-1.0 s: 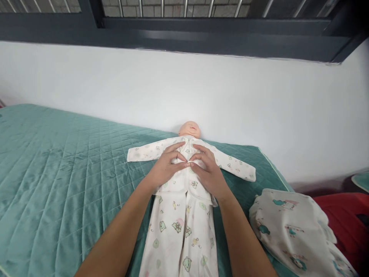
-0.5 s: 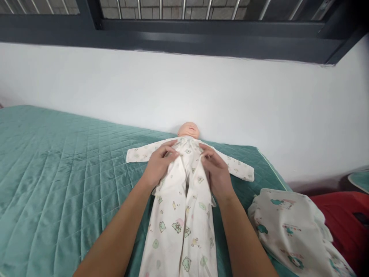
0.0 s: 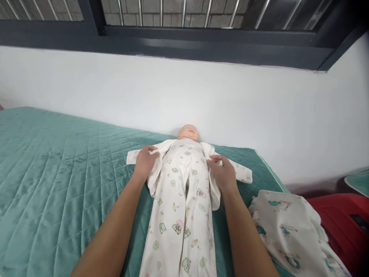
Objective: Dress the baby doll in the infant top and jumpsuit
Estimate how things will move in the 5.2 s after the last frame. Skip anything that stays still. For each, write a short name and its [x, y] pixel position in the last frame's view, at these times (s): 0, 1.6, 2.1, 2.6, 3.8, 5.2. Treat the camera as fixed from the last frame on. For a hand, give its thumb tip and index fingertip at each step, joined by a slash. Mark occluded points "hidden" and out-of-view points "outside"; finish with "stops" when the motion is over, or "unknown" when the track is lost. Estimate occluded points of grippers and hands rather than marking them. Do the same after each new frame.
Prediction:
white printed infant top: [159, 168] [156, 167] [155, 167] [155, 171] [157, 172] [220, 178]
left hand: [157, 152]/[155, 149] [148, 148]/[152, 144] [151, 149]/[152, 144] [151, 149]/[152, 147] [148, 153]/[151, 146] [149, 159]/[149, 148]
right hand: [211, 160]/[213, 159] [210, 162]/[212, 154] [187, 146]/[182, 139] [155, 151]/[154, 149] [159, 153]/[157, 146] [222, 157]/[218, 156]

